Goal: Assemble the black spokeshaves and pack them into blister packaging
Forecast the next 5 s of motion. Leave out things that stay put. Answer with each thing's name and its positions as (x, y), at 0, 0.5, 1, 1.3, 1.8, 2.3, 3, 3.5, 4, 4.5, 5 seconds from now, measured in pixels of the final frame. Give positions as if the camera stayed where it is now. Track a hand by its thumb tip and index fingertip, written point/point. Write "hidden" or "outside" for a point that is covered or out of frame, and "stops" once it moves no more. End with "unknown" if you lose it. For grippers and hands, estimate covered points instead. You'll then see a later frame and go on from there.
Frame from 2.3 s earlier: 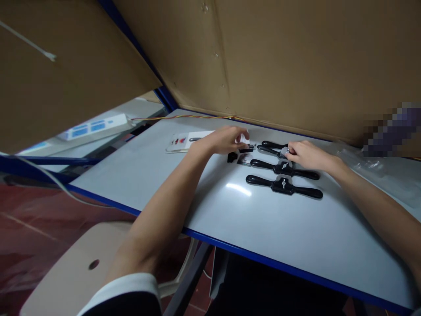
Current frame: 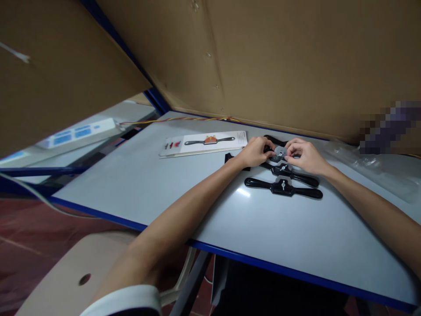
small steel blade: (280, 153) (280, 154) (281, 155) (280, 152) (285, 140) (289, 142) (280, 150) stops
left hand: (272, 153)/(275, 152) (273, 154)/(274, 152) (276, 154)/(278, 153) (276, 154)/(277, 153) (272, 145)/(279, 143) (279, 154)/(283, 144) (279, 156)/(281, 149) (278, 156)/(281, 147) (279, 155)/(281, 151) (276, 156)/(283, 147) (276, 156)/(281, 152)
right hand: (283, 159)/(289, 158) (283, 158)/(290, 158) (291, 152)/(282, 156) (285, 155)/(280, 158) (290, 140)/(289, 141) (289, 142)/(298, 139) (287, 150)/(283, 151) (285, 153)/(282, 161) (281, 154)/(281, 160) (284, 157)/(292, 162) (283, 159)/(280, 156)

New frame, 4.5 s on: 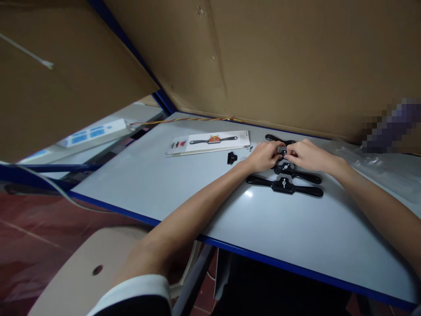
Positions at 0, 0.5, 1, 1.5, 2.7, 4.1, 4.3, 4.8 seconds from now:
right hand: (285, 156)/(293, 161) (284, 158)/(281, 155) (281, 153)/(283, 154) (286, 153)/(287, 155) (287, 155)/(282, 158) (281, 151)/(286, 156) (282, 151)/(288, 158) (285, 152)/(290, 159)

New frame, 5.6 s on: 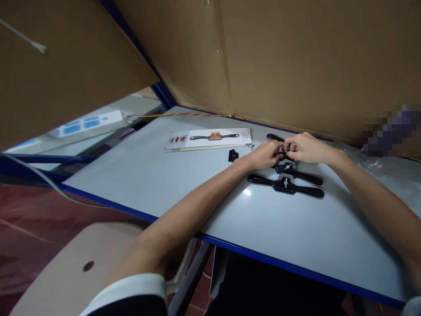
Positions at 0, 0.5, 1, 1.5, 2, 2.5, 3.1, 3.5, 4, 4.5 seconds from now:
black spokeshave with cap and screw: (286, 169) (286, 169) (286, 169) (286, 169) (286, 169) (286, 169) (286, 169) (284, 178) stops
right hand: (292, 155)/(288, 155) (288, 154)/(297, 156) (289, 152)/(296, 156) (288, 155)/(297, 162) (282, 151)/(287, 154) (286, 150)/(290, 155) (291, 158)/(295, 161) (290, 158)/(291, 160) (286, 157)/(287, 152) (283, 158)/(284, 154)

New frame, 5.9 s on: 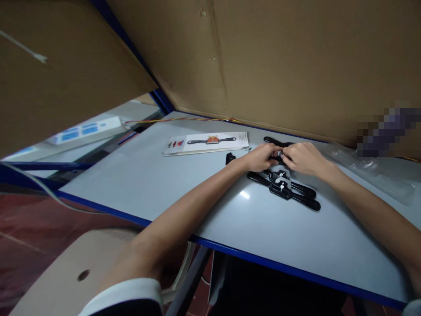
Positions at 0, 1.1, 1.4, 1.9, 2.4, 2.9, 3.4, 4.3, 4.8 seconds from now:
right hand: (284, 155)/(287, 158) (284, 153)/(287, 160) (289, 160)/(292, 159) (291, 161)/(294, 161) (286, 159)/(285, 158) (284, 157)/(285, 161) (291, 156)/(291, 156) (287, 155)/(285, 157) (284, 157)/(281, 159)

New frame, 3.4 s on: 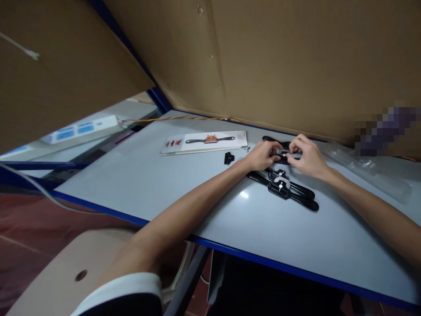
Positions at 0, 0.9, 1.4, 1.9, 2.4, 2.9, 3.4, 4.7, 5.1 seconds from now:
right hand: (290, 156)/(290, 155) (286, 154)/(284, 156) (283, 157)/(280, 158) (284, 162)/(287, 156) (288, 159)/(282, 159) (285, 161)/(280, 158) (286, 160)/(283, 163) (286, 156)/(287, 156) (285, 157)/(286, 155)

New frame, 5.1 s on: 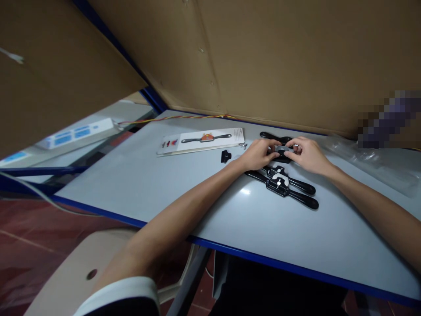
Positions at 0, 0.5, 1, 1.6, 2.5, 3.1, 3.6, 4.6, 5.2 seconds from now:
right hand: (284, 152)/(285, 150) (290, 147)/(282, 139) (292, 147)/(284, 151) (284, 154)/(282, 154) (284, 152)/(287, 158) (284, 154)/(288, 160) (285, 154)/(282, 153) (282, 150)/(286, 157) (287, 151)/(288, 156)

